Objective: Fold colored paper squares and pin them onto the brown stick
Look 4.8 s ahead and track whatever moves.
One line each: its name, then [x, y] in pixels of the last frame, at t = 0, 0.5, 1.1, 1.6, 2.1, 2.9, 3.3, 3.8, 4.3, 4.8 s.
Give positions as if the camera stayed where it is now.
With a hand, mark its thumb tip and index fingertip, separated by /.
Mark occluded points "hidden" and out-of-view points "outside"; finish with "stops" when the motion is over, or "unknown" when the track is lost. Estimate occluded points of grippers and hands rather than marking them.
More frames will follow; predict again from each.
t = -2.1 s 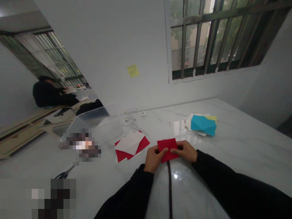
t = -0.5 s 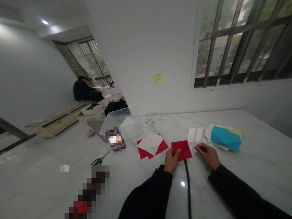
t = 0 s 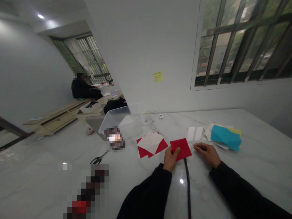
red paper square: [181, 149] [180, 147] [184, 149] [185, 149] [186, 150] [199, 149] [196, 150] stops
brown stick: [188, 182] [188, 182] [188, 182] [188, 182] [188, 182] [176, 171] stops
left hand: [180, 147]/[180, 147] [179, 146]/[180, 148] [186, 149]/[187, 149] [187, 150]/[187, 147] [188, 150]/[187, 148] [186, 151]/[184, 144] [189, 151]/[187, 149] [190, 153]/[190, 152] [190, 155]/[189, 154] [190, 155]/[189, 154]
right hand: [195, 147]/[194, 147] [192, 147]/[191, 149] [188, 152]/[187, 152] [188, 151]/[188, 152] [188, 152]/[188, 143] [199, 149]/[199, 147] [197, 150]/[197, 150] [199, 149]/[198, 150] [199, 151]/[198, 150] [198, 152]/[198, 151]

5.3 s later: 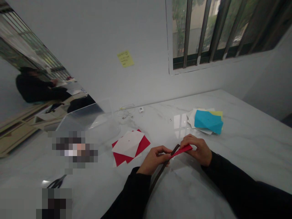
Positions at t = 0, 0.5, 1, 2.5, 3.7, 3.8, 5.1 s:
red paper square: [182, 150] [179, 150] [180, 152] [172, 132] stops
brown stick: [155, 180] [155, 180] [156, 187] [156, 170] stops
left hand: [173, 156]/[172, 154] [172, 156]/[171, 155] [174, 163]/[171, 160] [167, 148]/[165, 144] stops
right hand: [182, 149]/[181, 149] [181, 149]/[180, 146] [181, 153]/[177, 150] [184, 137]/[184, 131] [183, 141]/[186, 151] [181, 145]/[192, 157] [188, 133]/[186, 130]

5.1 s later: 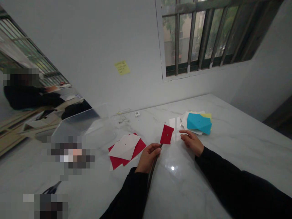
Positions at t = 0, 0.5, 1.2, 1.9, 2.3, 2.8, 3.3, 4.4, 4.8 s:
brown stick: [151, 172] [152, 174] [151, 175] [152, 174] [153, 173] [151, 175] [151, 176] [152, 178] [153, 179]
right hand: [181, 134]/[179, 133] [177, 138]/[180, 146] [174, 159]/[174, 164] [172, 153]/[174, 160] [180, 136]/[183, 128] [177, 142]/[181, 158] [178, 139]/[178, 132] [181, 138]/[182, 132] [168, 175]/[166, 179]

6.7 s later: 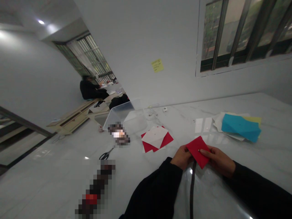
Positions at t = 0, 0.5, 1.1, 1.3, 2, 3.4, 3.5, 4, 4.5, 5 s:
red paper square: [199, 151] [199, 150] [202, 144] [201, 146] [200, 149] [192, 145] [192, 143] [191, 143] [189, 142] [188, 140]
brown stick: [192, 184] [185, 180] [194, 178] stops
small metal pin: [199, 150] [199, 149] [202, 144] [200, 146] [199, 149] [219, 195] [219, 195] hidden hidden hidden
left hand: [199, 151]/[201, 147] [198, 149]/[199, 147] [192, 141]/[192, 138] [200, 149]/[198, 142] [200, 150]/[197, 144] [193, 144]/[190, 141] [191, 143]/[189, 139] [190, 143]/[187, 139] [188, 141]/[186, 138] [187, 139]/[188, 139]
right hand: [199, 150]/[195, 148] [200, 149]/[196, 148] [203, 144]/[199, 141] [203, 146]/[198, 142] [201, 149]/[197, 144] [203, 165]/[203, 161] [208, 183]/[204, 172] [218, 194]/[214, 200] [202, 143]/[199, 146] [199, 141]/[198, 138]

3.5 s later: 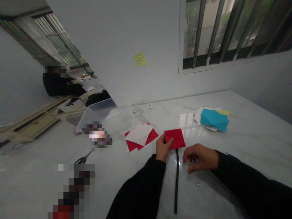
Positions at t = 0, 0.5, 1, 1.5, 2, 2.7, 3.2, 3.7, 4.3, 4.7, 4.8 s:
red paper square: [175, 139] [173, 139] [171, 138] [171, 137] [177, 137] [176, 137] [176, 135] [177, 134] stops
left hand: [174, 139]/[172, 135] [173, 139]/[171, 135] [171, 138]/[169, 134] [170, 135]/[171, 136] [175, 143]/[170, 132] [171, 137]/[173, 134] [167, 137]/[167, 139] [167, 135]/[167, 130] [169, 135]/[167, 129] [169, 135]/[167, 128] [167, 134]/[165, 127]
right hand: [189, 174]/[185, 165] [197, 183]/[194, 188] [185, 138]/[181, 141] [181, 136]/[180, 133] [182, 136]/[181, 133] [180, 138]/[185, 125] [185, 137]/[183, 133] [187, 135]/[183, 126] [189, 130]/[188, 123] [188, 136]/[184, 134] [188, 138]/[184, 133]

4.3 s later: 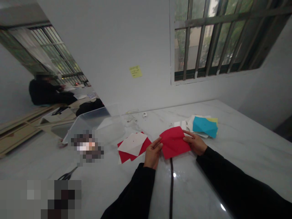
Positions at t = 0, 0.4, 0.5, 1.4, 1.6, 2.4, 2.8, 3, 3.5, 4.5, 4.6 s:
red paper square: [174, 142] [175, 144] [173, 142] [200, 125] [199, 125] [204, 125] stops
white paper square: [133, 144] [133, 144] [133, 144] [133, 144] [133, 144] [135, 143] [135, 143] [135, 131] [172, 147] [175, 146] [177, 150]
left hand: [164, 144]/[161, 137] [163, 144]/[162, 136] [162, 143]/[160, 136] [161, 145]/[163, 142] [153, 144]/[154, 137] [150, 145]/[145, 138] [144, 144]/[143, 138] [129, 135]/[127, 129] [164, 143]/[161, 138] [171, 146]/[167, 142] [171, 146]/[166, 143]
right hand: [183, 138]/[182, 131] [182, 144]/[179, 142] [183, 146]/[178, 141] [195, 133]/[196, 126] [195, 130]/[195, 124] [182, 142]/[178, 142] [182, 142]/[178, 142] [181, 143]/[177, 141] [179, 145]/[177, 139] [186, 136]/[179, 137] [183, 141]/[177, 139]

